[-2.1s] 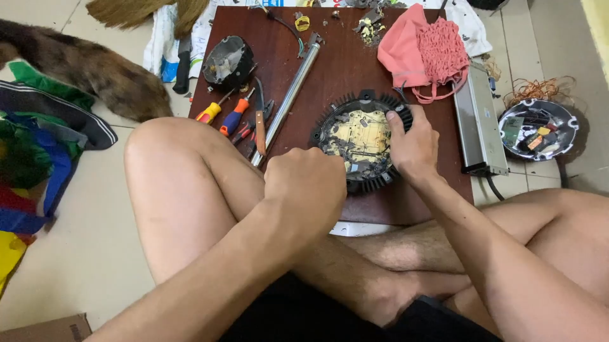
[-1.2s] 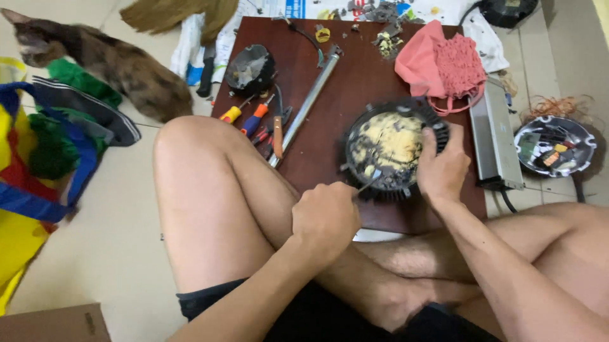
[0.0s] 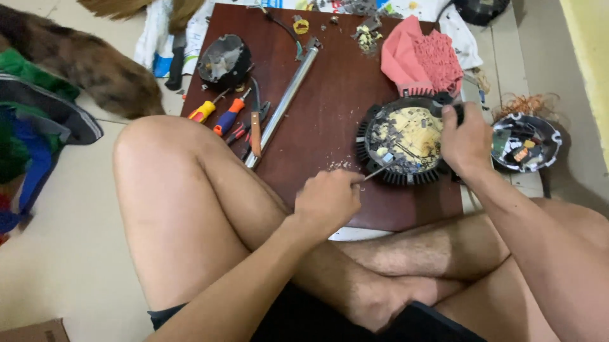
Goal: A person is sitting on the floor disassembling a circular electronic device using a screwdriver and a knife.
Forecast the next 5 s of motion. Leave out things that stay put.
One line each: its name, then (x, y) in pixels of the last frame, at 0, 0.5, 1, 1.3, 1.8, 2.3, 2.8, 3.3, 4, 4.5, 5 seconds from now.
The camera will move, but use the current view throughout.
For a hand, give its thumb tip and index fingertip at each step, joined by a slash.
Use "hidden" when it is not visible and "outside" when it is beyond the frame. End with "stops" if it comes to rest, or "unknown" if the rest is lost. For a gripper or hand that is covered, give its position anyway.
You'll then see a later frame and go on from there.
round black finned housing with circuit board: (407, 141) (402, 145) (406, 150) (407, 150) (407, 150) (408, 152) (407, 153) (410, 154) stops
thin screwdriver with dark blue handle: (365, 179) (384, 184) (363, 172) (379, 180) (380, 186) (369, 181) (375, 181) (377, 187) (379, 195) (383, 198) hidden
left hand: (350, 187)/(361, 187) (384, 193)/(383, 180) (345, 182)/(356, 177) (359, 189)/(369, 183) (359, 197)/(369, 191) (350, 183)/(367, 183) (353, 186)/(370, 183) (384, 178)/(387, 188) (364, 220)/(372, 198) (363, 218)/(369, 208) (367, 221)/(370, 226)
right hand: (447, 108)/(453, 112) (445, 115)/(452, 121) (450, 118)/(456, 117) (451, 118)/(454, 117) (451, 120)/(459, 117) (448, 124)/(456, 117) (446, 125)/(456, 117) (447, 124)/(456, 118) (447, 122)/(479, 137) (452, 142)/(463, 117) (454, 149)/(463, 120)

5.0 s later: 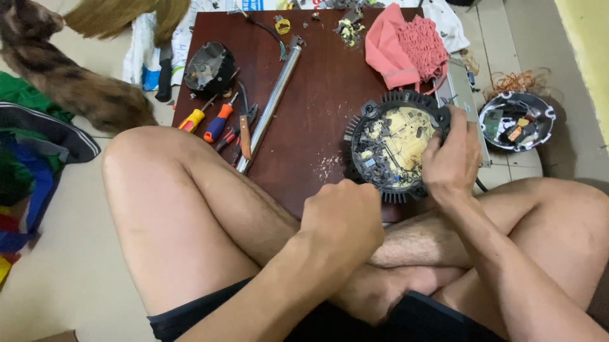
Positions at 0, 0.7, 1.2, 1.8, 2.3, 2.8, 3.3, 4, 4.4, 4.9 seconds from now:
thin screwdriver with dark blue handle: hidden hidden (382, 207) (377, 190) (369, 195) (361, 200) (350, 191) (358, 186) (365, 182) (351, 184)
left hand: (356, 216)/(360, 221) (415, 221)/(414, 221) (377, 240)/(383, 221) (360, 226)/(358, 222) (391, 241)/(388, 225) (349, 214)/(354, 204) (332, 221)/(338, 212) (348, 221)/(350, 194) (351, 213)/(356, 201) (325, 214)/(342, 196)
right hand: (442, 137)/(449, 106) (443, 138)/(452, 108) (443, 147)/(457, 116) (443, 136)/(454, 106) (441, 133)/(449, 110) (425, 140)/(480, 134) (428, 141)/(464, 113) (425, 154)/(463, 124) (427, 149)/(459, 113) (431, 144)/(458, 112)

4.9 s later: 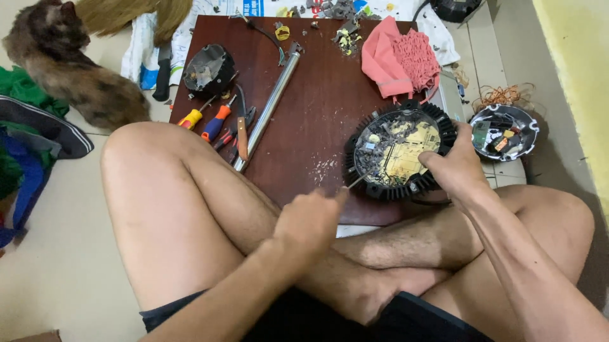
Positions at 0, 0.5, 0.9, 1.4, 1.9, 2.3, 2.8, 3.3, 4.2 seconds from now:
round black finned housing with circuit board: (400, 150) (403, 150) (404, 149) (388, 160) (405, 157) (405, 158) (392, 156) stops
thin screwdriver with dark blue handle: (349, 187) (356, 189) (357, 190) (358, 164) (360, 180) (362, 184) (356, 180) (351, 176) (345, 172)
left hand: (324, 216)/(339, 199) (336, 223)/(350, 194) (346, 212)/(352, 198) (363, 170)/(363, 165) (345, 199)/(350, 194) (348, 203)/(351, 196) (347, 211)/(348, 215) (339, 190)/(344, 194) (326, 185)/(335, 185)
right hand: (425, 151)/(451, 122) (430, 153)/(456, 122) (430, 153)/(457, 122) (411, 161)/(439, 135) (430, 163)/(459, 141) (431, 164)/(462, 142) (411, 171)/(446, 137) (421, 166)/(452, 133) (419, 154)/(440, 118)

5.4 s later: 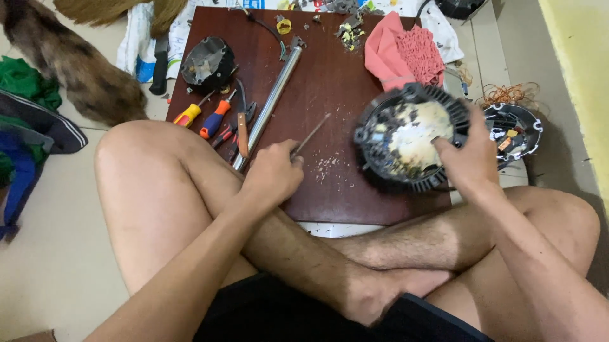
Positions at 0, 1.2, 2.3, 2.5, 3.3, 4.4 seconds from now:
round black finned housing with circuit board: (412, 138) (427, 133) (419, 133) (412, 137) (413, 134) (396, 128)
thin screwdriver with dark blue handle: (300, 147) (340, 161) stops
yellow and red screwdriver: (190, 113) hidden (340, 176) (352, 187) (341, 191) (318, 195)
blue and orange screwdriver: (218, 116) (226, 106) (218, 96) stops
left hand: (296, 161)/(299, 148) (208, 136)/(202, 134) (336, 186)/(333, 176) (344, 194)/(350, 176) (334, 195)/(342, 183) (325, 195)/(327, 187)
right hand: (440, 137)/(465, 98) (451, 138)/(483, 111) (448, 143)/(474, 106) (440, 136)/(465, 103) (442, 137)/(465, 101) (422, 115)/(427, 76)

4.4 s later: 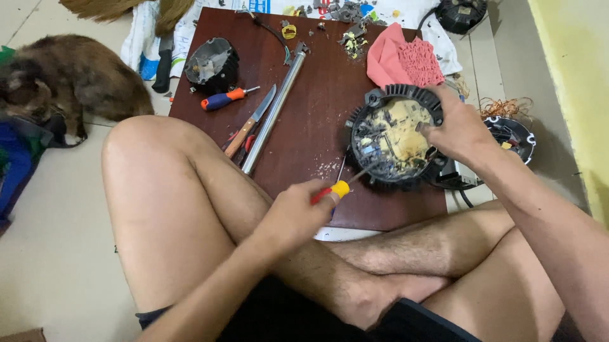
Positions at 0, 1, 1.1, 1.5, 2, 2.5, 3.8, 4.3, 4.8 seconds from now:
round black finned housing with circuit board: (397, 137) (367, 141) (365, 145) (404, 107) (409, 130) stops
yellow and red screwdriver: (339, 190) (329, 175) (328, 171) (333, 172) (351, 181) (357, 178) (360, 179) stops
left hand: (330, 198)/(331, 190) (325, 189)/(321, 174) (325, 187)/(320, 171) (328, 183)/(327, 171) (345, 197)/(347, 176) (350, 193)/(354, 174) (350, 194)/(355, 180) (352, 195)/(355, 181) (362, 192)/(360, 183)
right hand: (423, 125)/(428, 89) (395, 130)/(371, 115) (394, 144)/(372, 128) (433, 114)/(433, 75) (443, 114)/(453, 89) (443, 116)/(452, 90) (444, 117)/(451, 96) (446, 116)/(453, 94) (437, 118)/(446, 93)

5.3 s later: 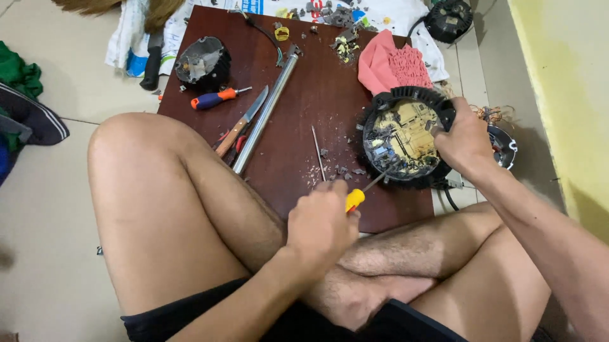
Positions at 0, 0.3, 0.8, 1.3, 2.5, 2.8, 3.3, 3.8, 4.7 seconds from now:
round black finned housing with circuit board: (406, 138) (405, 141) (407, 143) (406, 143) (404, 144) (403, 144) (402, 144) (395, 143) (391, 142)
yellow and red screwdriver: (355, 198) (359, 196) (360, 200) (355, 190) (351, 196) (343, 195) (342, 196) (341, 199) (344, 189)
left hand: (353, 217)/(339, 198) (348, 186)/(358, 203) (357, 187)/(352, 205) (351, 208)/(336, 190) (346, 190)/(336, 203) (342, 208)/(321, 190) (342, 215)/(321, 200) (347, 209)/(326, 216) (331, 183)/(318, 195)
right hand: (439, 126)/(446, 107) (436, 131)/(445, 110) (439, 135)/(450, 114) (438, 136)/(447, 118) (435, 136)/(445, 115) (433, 138)/(447, 118) (431, 138)/(443, 119) (425, 137)/(434, 111) (421, 139)/(428, 113)

